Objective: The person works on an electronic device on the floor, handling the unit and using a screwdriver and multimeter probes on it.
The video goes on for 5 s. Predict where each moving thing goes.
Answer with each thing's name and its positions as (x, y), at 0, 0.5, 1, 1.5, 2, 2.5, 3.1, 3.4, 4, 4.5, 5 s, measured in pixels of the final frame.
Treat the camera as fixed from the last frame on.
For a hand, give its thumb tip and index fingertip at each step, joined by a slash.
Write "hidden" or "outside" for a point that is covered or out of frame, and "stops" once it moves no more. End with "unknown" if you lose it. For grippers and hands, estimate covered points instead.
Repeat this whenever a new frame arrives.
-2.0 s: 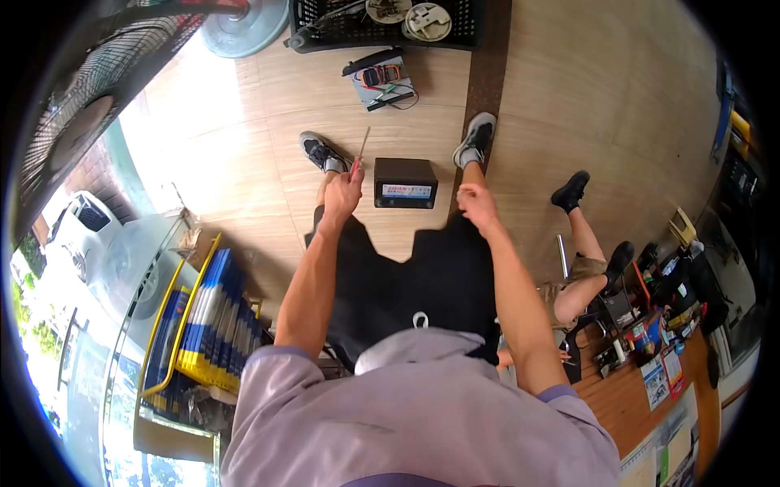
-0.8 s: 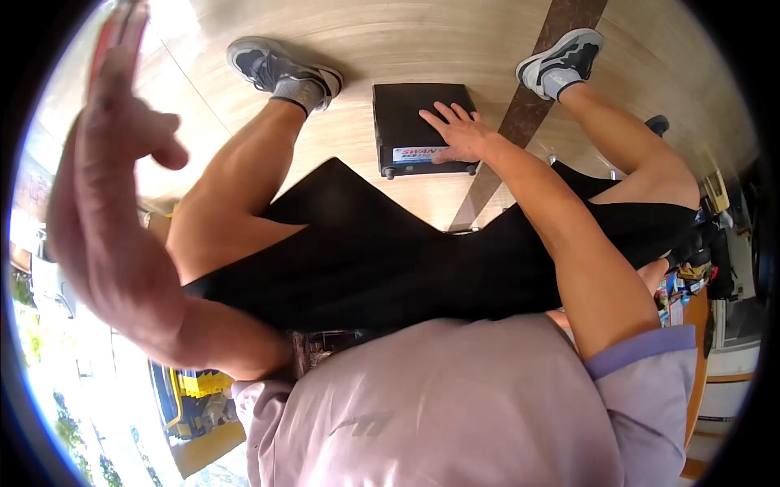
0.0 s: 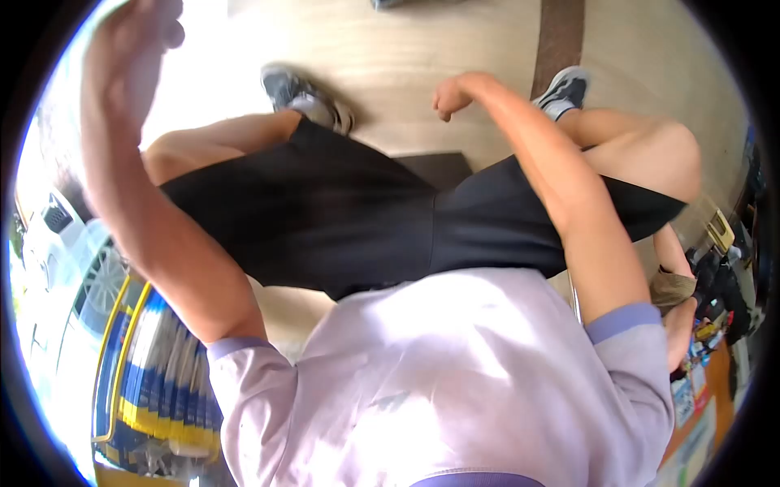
left hand: outside/(164, 3) outside/(358, 11) (631, 7)/outside outside (399, 10)/outside (400, 18)/outside (426, 43)/(403, 22) (431, 49)/(411, 25) (442, 56)/(424, 30) (445, 50)/(426, 33) (454, 50)/(439, 32)
right hand: (444, 128)/(435, 121) outside unknown

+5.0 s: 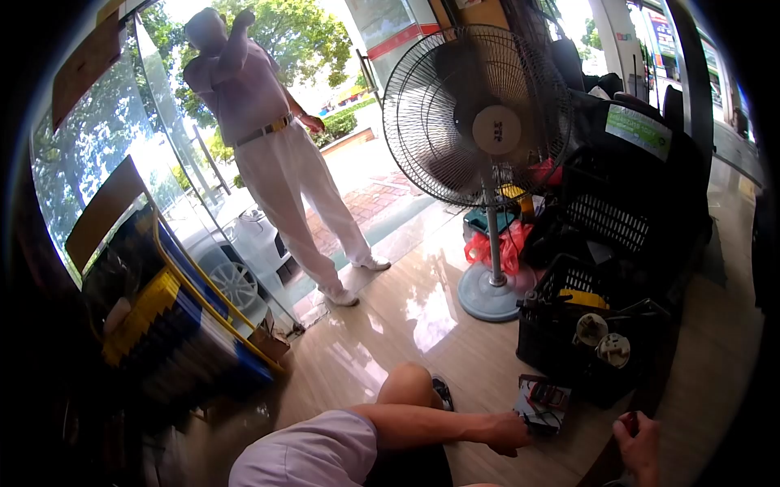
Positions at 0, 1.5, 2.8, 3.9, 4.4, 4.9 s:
red-handled screwdriver: (631, 424) (647, 419) (648, 425) (652, 420) stops
right hand: (618, 426)/(624, 426) (636, 411)/(634, 418) (646, 404)/(638, 414) (648, 400)/(642, 407) (661, 393)/(668, 376) (672, 385)/(674, 375)

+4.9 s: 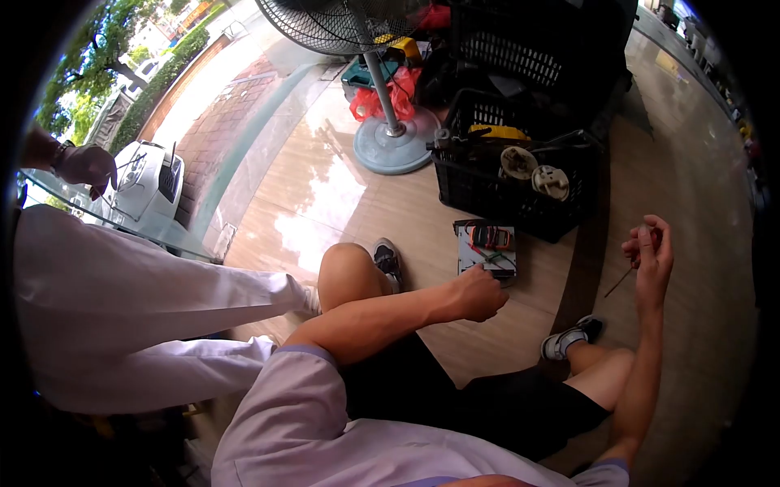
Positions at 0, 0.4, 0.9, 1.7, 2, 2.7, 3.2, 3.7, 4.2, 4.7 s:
red-handled screwdriver: (635, 264) (722, 271) (751, 298) hidden hidden hidden hidden (727, 292) (648, 251) (646, 249)
left hand: (489, 314)/(487, 302) (487, 314)/(486, 302) (509, 322)/(509, 306) (516, 319)/(515, 303) (514, 318)/(512, 301) (501, 325)/(502, 309) (511, 338)/(522, 316) (493, 324)/(500, 295) (489, 310)/(493, 291) (508, 329)/(508, 311)
right hand: (647, 225)/(645, 215) (733, 267)/(724, 231) unknown

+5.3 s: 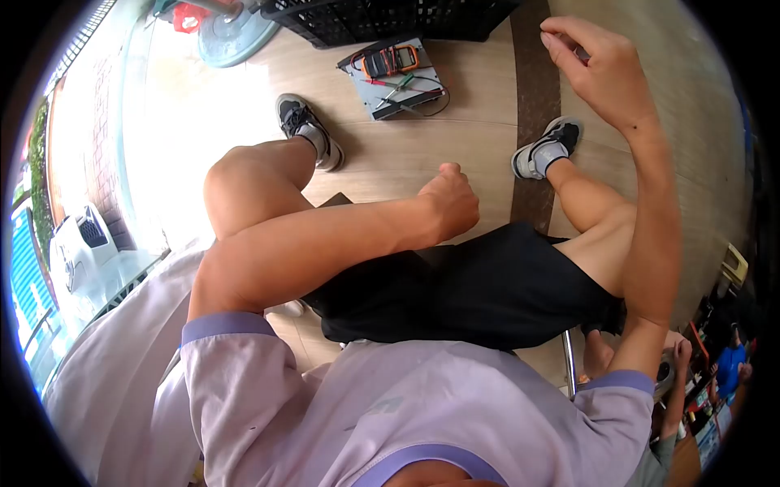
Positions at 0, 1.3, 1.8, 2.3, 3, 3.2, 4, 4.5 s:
red-handled screwdriver: (580, 52) (529, 49) (526, 46) (522, 45) hidden hidden hidden hidden
left hand: (450, 211)/(443, 212) (453, 204)/(446, 205) (450, 202)/(443, 204) (449, 200)/(442, 202) (453, 199)/(447, 196) (447, 201)/(446, 191) (449, 207)/(447, 200) (452, 208)/(452, 198)
right hand: (549, 39)/(547, 26) (506, 45)/(502, 28) (505, 44)/(498, 27) (503, 45)/(497, 28) (516, 50)/(510, 33) (519, 43)/(514, 27) (515, 41)/(509, 22) (523, 44)/(518, 27)

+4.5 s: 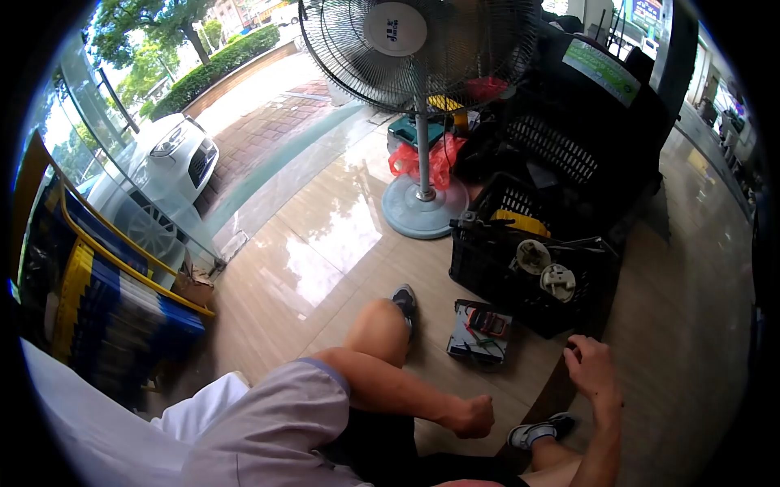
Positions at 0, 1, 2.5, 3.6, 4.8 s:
left hand: (465, 430)/(468, 425) (469, 427)/(468, 426) (471, 424)/(472, 421) (472, 424)/(474, 421) (475, 428)/(481, 413)
right hand: (569, 352)/(572, 342) (580, 348)/(583, 340) (591, 350)/(595, 341) (585, 351)/(587, 341) (597, 368)/(600, 367)

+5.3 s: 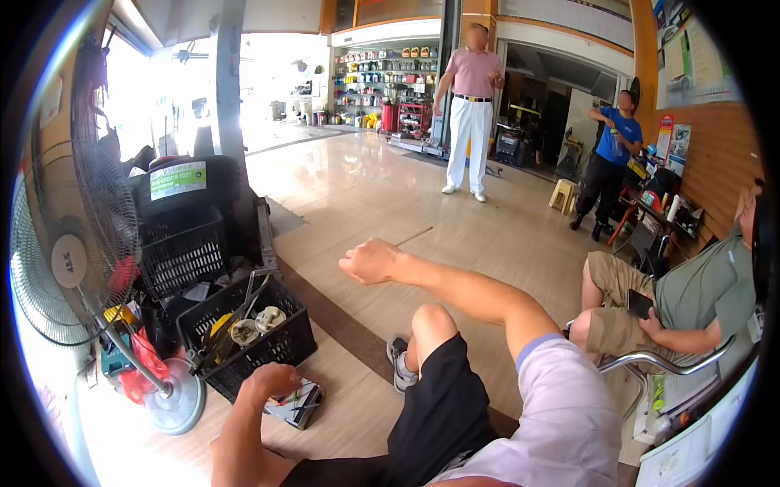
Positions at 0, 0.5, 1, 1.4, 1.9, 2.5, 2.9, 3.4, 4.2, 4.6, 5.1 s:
red-handled screwdriver: (395, 246) (365, 285) (368, 282) (372, 279) hidden hidden hidden hidden hidden hidden hidden
left hand: (300, 387)/(295, 381) (308, 375)/(304, 369) (364, 351)/(365, 353) (299, 278)/(387, 278) (207, 262)/(358, 247) (185, 318)/(329, 284) (230, 303)/(348, 299) (239, 295)/(347, 289) (317, 305)/(343, 279) (335, 285)/(349, 276) (343, 290)/(353, 276)
right hand: (352, 272)/(356, 266) (335, 311)/(338, 307) (325, 297)/(325, 298) (326, 293)/(325, 291) (326, 300)/(324, 299) (319, 307)/(315, 305) (324, 317)/(318, 315) (329, 314)/(325, 313) (329, 305)/(326, 304) (330, 306)/(327, 305) (330, 313)/(326, 312)

